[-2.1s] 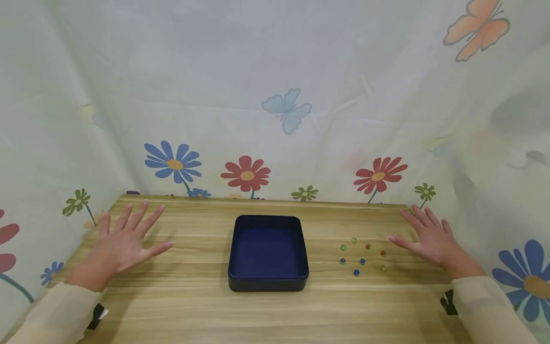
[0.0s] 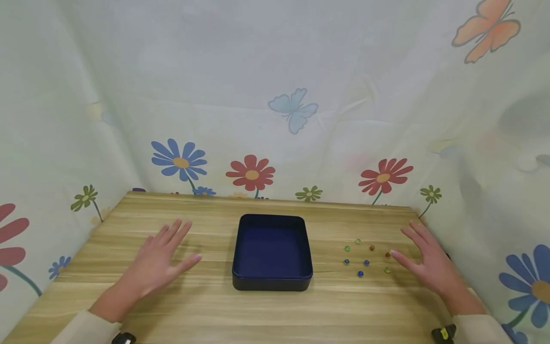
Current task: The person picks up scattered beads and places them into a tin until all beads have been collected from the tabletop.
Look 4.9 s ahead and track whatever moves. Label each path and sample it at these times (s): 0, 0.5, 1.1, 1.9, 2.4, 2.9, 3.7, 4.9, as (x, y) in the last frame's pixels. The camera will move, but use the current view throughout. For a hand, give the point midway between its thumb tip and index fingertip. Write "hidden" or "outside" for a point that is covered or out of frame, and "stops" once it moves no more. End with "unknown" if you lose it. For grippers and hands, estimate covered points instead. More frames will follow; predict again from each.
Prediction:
left hand: (192, 236) (203, 241) (220, 248) (232, 253) (236, 253) stops
right hand: (388, 238) (386, 241) (390, 244) (394, 252) (389, 257) (381, 262) (378, 265) (377, 268)

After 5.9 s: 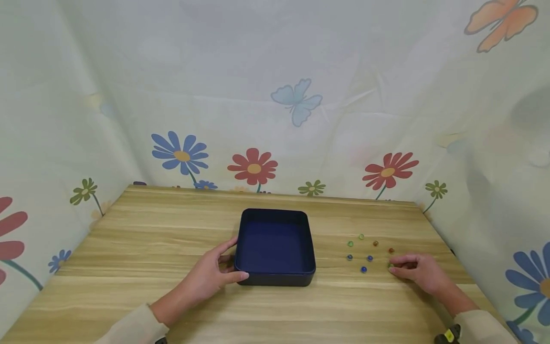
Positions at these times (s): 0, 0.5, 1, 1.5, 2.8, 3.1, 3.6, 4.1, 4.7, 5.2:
yellow-green glass bead: (390, 265) (391, 264) (389, 259) (383, 254) (362, 246) (357, 245) (348, 243) (340, 241) (332, 238) (324, 237)
right hand: (381, 265) (381, 264) (378, 259) (371, 254) (353, 245) (347, 244) (340, 242) (332, 240) (324, 238) (317, 237)

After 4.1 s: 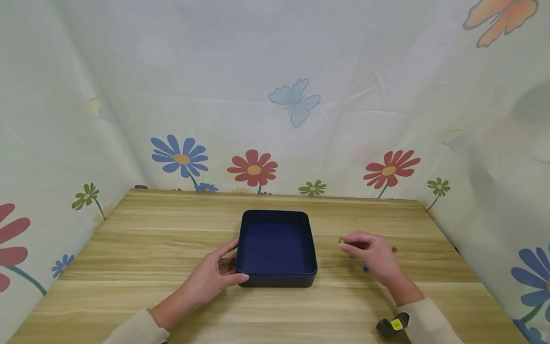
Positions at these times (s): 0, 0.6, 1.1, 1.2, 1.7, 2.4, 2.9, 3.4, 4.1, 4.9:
yellow-green glass bead: (341, 241) (333, 238) (325, 237) (324, 236) (318, 233) (309, 230) (300, 230) (290, 232) (279, 236) (273, 237)
right hand: (333, 240) (325, 238) (318, 237) (316, 237) (310, 232) (300, 229) (291, 230) (280, 232) (269, 235) (263, 237)

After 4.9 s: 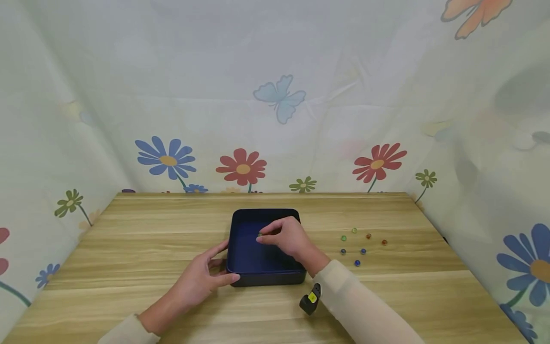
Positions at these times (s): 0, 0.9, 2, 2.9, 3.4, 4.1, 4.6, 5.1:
yellow-green glass bead: (260, 235) (260, 240) (261, 243) (289, 252) stops
right hand: (253, 235) (253, 239) (254, 243) (256, 237) (265, 232) (281, 227) (298, 224) (319, 224)

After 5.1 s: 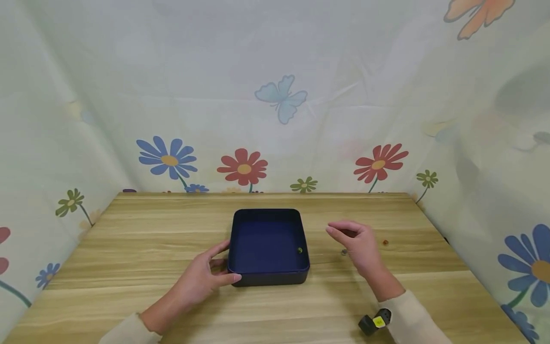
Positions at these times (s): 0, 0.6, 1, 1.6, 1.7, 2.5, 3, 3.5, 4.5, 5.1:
right hand: (321, 225) (349, 227) (360, 228) (375, 228) (376, 227) (380, 230) (378, 234) (376, 237) (375, 242) (375, 242)

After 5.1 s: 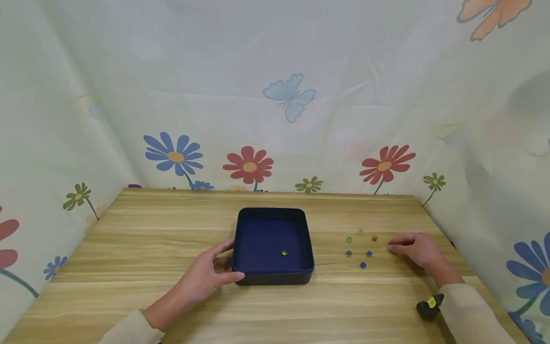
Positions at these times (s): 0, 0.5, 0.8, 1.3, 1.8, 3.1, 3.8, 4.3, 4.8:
reddish-brown glass bead: (390, 244) (391, 243) (391, 242) (387, 243) (382, 243) (357, 238) (342, 233) (331, 231) (321, 230)
right hand: (380, 244) (381, 242) (381, 242) (376, 243) (372, 242) (348, 238) (335, 233) (324, 230) (313, 230)

